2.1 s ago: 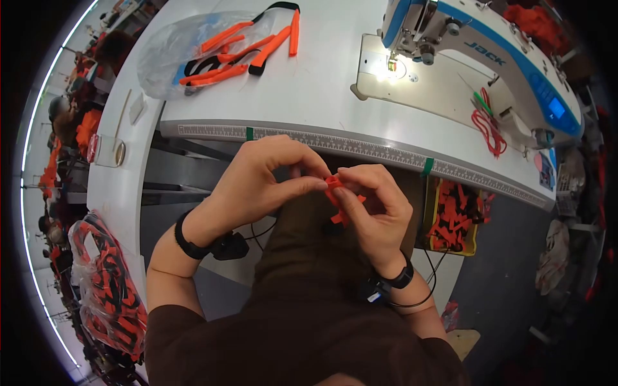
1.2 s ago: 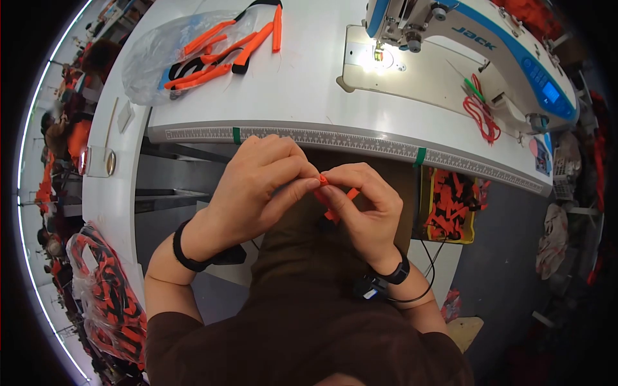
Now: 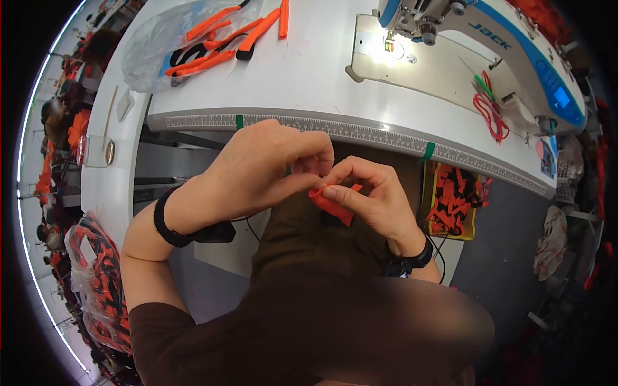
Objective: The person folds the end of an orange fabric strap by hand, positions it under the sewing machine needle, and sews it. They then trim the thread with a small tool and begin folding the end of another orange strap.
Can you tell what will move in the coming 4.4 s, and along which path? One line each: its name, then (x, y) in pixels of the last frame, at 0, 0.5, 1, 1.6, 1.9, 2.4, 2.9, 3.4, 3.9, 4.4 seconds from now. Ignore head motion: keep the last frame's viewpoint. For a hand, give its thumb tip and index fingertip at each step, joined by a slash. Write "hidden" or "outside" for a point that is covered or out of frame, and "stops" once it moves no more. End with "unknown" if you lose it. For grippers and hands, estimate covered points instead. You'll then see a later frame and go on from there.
orange fabric strap: (331, 204) (338, 198) (335, 202) (336, 201) (335, 196) (342, 190) (347, 182) (348, 187) (347, 194) (357, 203)
left hand: (316, 185)/(314, 169) (318, 193)/(316, 178) (323, 187)/(322, 180) (320, 195)/(318, 184) (322, 185)/(325, 175) (329, 183)/(326, 170) (332, 173)/(330, 164) (329, 182)/(328, 174) (332, 185)/(336, 178) (342, 177)/(334, 173)
right hand: (325, 191)/(324, 186) (332, 183)/(332, 176) (337, 191)/(337, 177) (337, 193)/(344, 179) (336, 194)/(346, 181) (346, 183)/(356, 170) (335, 184)/(340, 168) (341, 188)/(345, 174) (346, 188)/(347, 175) (355, 188)/(345, 163)

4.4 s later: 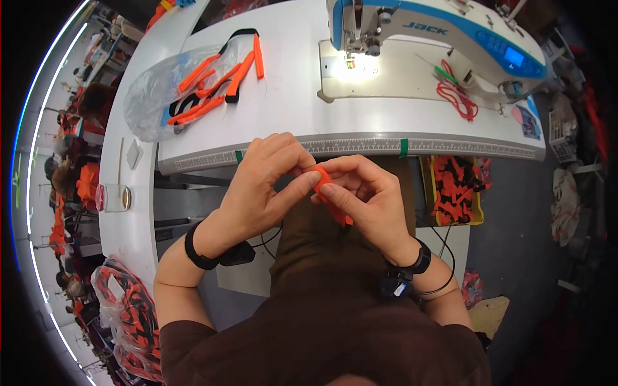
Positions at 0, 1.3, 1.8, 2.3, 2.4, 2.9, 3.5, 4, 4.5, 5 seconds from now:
orange fabric strap: (330, 197) (304, 153) (317, 152) (318, 158) (317, 158) (317, 156) (314, 155) (318, 158) (311, 155) (303, 160)
left hand: (315, 180)/(309, 178) (289, 141)/(289, 139) (294, 152)/(299, 136) (293, 145)/(299, 140) (291, 149)/(298, 141) (293, 148)/(294, 133) (295, 150)/(292, 140) (297, 155)/(290, 145) (303, 155)/(291, 146) (289, 150)/(287, 137)
right hand: (325, 186)/(316, 170) (309, 135)/(307, 125) (326, 122)/(310, 122) (319, 143)/(311, 141) stops

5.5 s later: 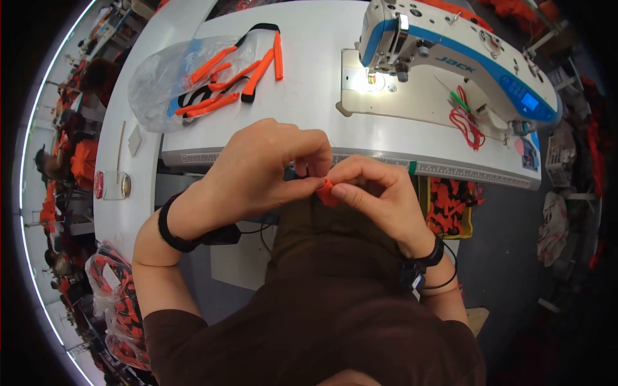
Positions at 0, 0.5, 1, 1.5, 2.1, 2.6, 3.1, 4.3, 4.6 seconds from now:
orange fabric strap: (326, 194) (330, 201) (349, 184) (344, 176) (342, 179) (343, 176) (345, 182) (351, 184) (356, 186)
left hand: (314, 185)/(315, 173) (318, 187)/(327, 166) (346, 181)/(344, 164) (342, 163)/(341, 151) (332, 166)/(340, 155) (330, 166)/(339, 157) (333, 172)/(338, 159) (340, 168)/(344, 160) (345, 170)/(347, 163)
right hand: (336, 186)/(332, 184) (332, 196)/(333, 193) (355, 170)/(354, 168) (351, 166)/(353, 161) (347, 170)/(353, 164) (349, 170)/(353, 165) (349, 174)/(354, 169) (355, 174)/(361, 169) (359, 176)/(367, 168)

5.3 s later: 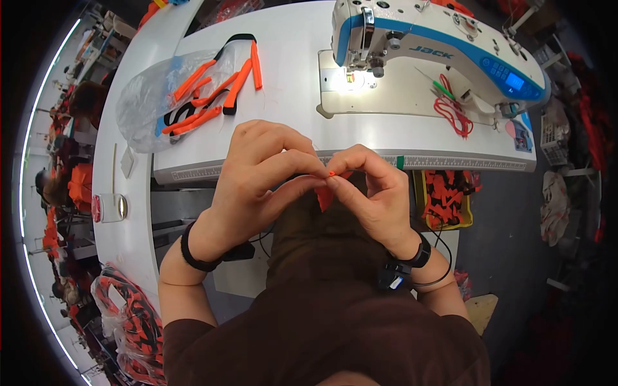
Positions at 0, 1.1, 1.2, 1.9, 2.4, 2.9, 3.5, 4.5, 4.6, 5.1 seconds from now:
orange fabric strap: (324, 193) (327, 187) (328, 187) (328, 173) (326, 181) (326, 183) (333, 183) (331, 187) (333, 183) (331, 168)
left hand: (315, 182)/(314, 172) (316, 175)/(313, 159) (322, 177)/(317, 157) (324, 168)/(325, 162) (315, 172)/(318, 163) (315, 173)/(314, 161) (318, 169)/(321, 157) (316, 175)/(319, 167) (316, 179)/(321, 163) (333, 157)/(332, 151)
right hand: (327, 180)/(331, 174) (333, 181)/(341, 174) (334, 180)/(343, 173) (335, 171)/(344, 162) (329, 175)/(341, 167) (330, 173)/(335, 166) (335, 169)/(342, 162) (340, 171)/(344, 166) (344, 168)/(348, 165) (344, 158)/(348, 152)

